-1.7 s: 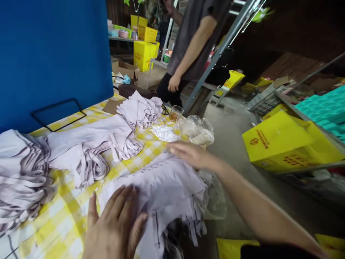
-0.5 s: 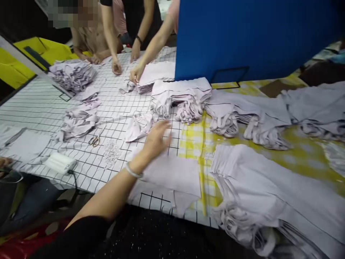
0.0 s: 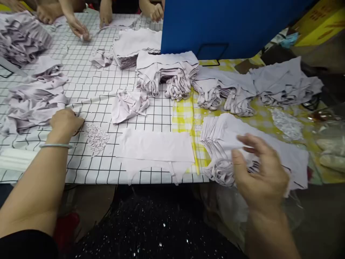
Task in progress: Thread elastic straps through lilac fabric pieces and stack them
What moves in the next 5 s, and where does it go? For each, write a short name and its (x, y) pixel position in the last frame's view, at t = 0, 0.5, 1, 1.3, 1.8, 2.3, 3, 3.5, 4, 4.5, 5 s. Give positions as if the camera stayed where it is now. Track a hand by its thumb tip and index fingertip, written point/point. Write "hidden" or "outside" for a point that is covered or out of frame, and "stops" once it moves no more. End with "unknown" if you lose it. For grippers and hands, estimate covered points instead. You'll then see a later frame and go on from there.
metal scissors: (74, 134) (75, 164) (179, 187) (193, 185) (187, 182) (185, 180) (181, 175) (188, 178) (187, 184) stops
left hand: (83, 121)/(77, 121) (100, 155)/(96, 154) (181, 180)/(175, 182) (171, 167)/(168, 164) (167, 160)/(169, 163) (167, 159)/(168, 163) (167, 160)/(169, 163) (168, 164)/(169, 161) (167, 161)/(169, 164) (170, 164)/(170, 161) (168, 160)/(169, 162)
right hand: (232, 151)/(246, 133) (169, 189)/(163, 180) (183, 193)/(180, 185) (187, 189)/(184, 189) (187, 186)/(184, 192) (186, 181)/(184, 194) (181, 176)/(178, 187) (190, 179)/(185, 190) (189, 184)/(187, 196) (189, 184)/(187, 198) (189, 182)/(186, 196)

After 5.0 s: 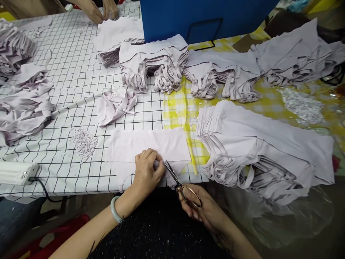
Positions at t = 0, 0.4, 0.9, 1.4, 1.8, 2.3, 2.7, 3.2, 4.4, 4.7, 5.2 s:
metal scissors: (181, 186) (176, 182) (174, 182) (173, 183) (172, 184) (180, 189) (152, 179) (140, 182) (135, 182) (140, 181) (132, 180)
left hand: (160, 161)/(161, 164) (159, 160)/(160, 163) (160, 160)/(161, 164) (160, 160)/(161, 164) (159, 161)/(160, 164) (82, 206)/(71, 217) (121, 170)/(124, 166) (127, 164)/(130, 166) (126, 165)/(126, 167) (127, 164)/(129, 164) (126, 165)/(127, 166)
right hand: (182, 185)/(180, 199) (177, 183)/(177, 198) (173, 181)/(172, 195) (169, 187)/(172, 195) (168, 187)/(171, 194) (187, 202)/(182, 201) (155, 190)/(164, 183) (142, 186)/(154, 195) (140, 182)/(150, 195) (145, 180)/(153, 194) (138, 181)/(147, 193)

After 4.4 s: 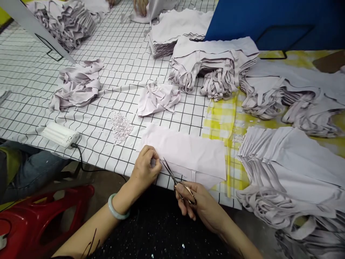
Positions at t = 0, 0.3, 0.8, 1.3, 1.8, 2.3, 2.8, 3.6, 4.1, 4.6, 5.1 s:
metal scissors: (176, 183) (180, 183) (174, 180) (173, 180) (172, 181) (176, 183) (260, 192) (318, 163) (344, 150) stops
lilac fabric top with straps: (183, 155) (183, 155) (183, 155) (183, 155) (183, 155) (183, 155) (183, 155) (180, 153) (175, 158) stops
right hand: (175, 183)/(177, 198) (179, 182)/(180, 198) (173, 181)/(175, 195) (167, 182)/(173, 194) (166, 184)/(170, 192) (174, 196)/(180, 196) (277, 207)/(268, 197) (321, 136)/(309, 137) (179, 205)/(171, 201) (146, 194)/(135, 184) (142, 178)/(138, 173)

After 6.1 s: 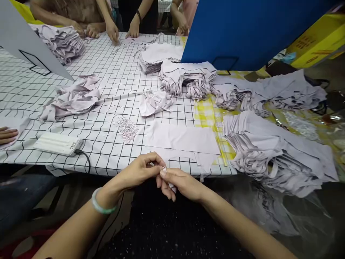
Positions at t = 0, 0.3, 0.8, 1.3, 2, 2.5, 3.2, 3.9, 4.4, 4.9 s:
lilac fabric top with straps: (182, 142) (182, 142) (182, 142) (180, 138) (179, 137) (179, 137) (179, 138) (179, 140) outside (285, 132)
left hand: (165, 169)/(165, 170) (167, 165)/(165, 168) (164, 145)/(168, 146) (165, 142)/(168, 144) (165, 141)/(167, 145) (165, 141)/(167, 145) (162, 144)/(168, 140) (154, 131)/(146, 128) (306, 120)/(274, 116) (262, 111)/(256, 107)
right hand: (159, 170)/(159, 188) (166, 166)/(167, 175) (171, 148)/(170, 154) (170, 144)/(169, 148) (170, 142)/(168, 144) (170, 142)/(168, 144) (174, 152)/(172, 159) (214, 131)/(217, 128) outside outside/(339, 141)

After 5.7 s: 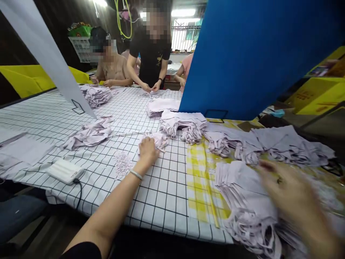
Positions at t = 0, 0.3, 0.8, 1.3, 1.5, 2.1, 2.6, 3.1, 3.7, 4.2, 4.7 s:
lilac fabric top with straps: (156, 142) (148, 148) (171, 205) (179, 213) (172, 205) (188, 184) (162, 223) (177, 218) (177, 187) (164, 172) (166, 176)
left hand: (162, 152)/(161, 145) (147, 150)/(146, 149) (145, 165)/(153, 166) (189, 199)/(196, 200) (173, 182)/(198, 188) unknown

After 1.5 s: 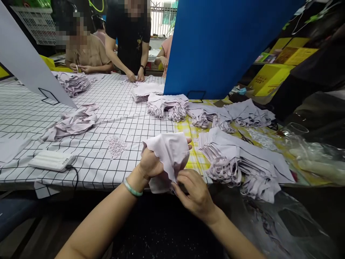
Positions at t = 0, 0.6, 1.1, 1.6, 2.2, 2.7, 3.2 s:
lilac fabric top with straps: (167, 157) (178, 137) (161, 170) (172, 159) (170, 134) (157, 137) (160, 136)
right hand: (178, 181)/(176, 183) (168, 161)/(174, 145) (176, 145)/(172, 150) (188, 152)/(183, 149) (193, 146)/(193, 144) (175, 154)/(174, 135) (216, 146)/(208, 127)

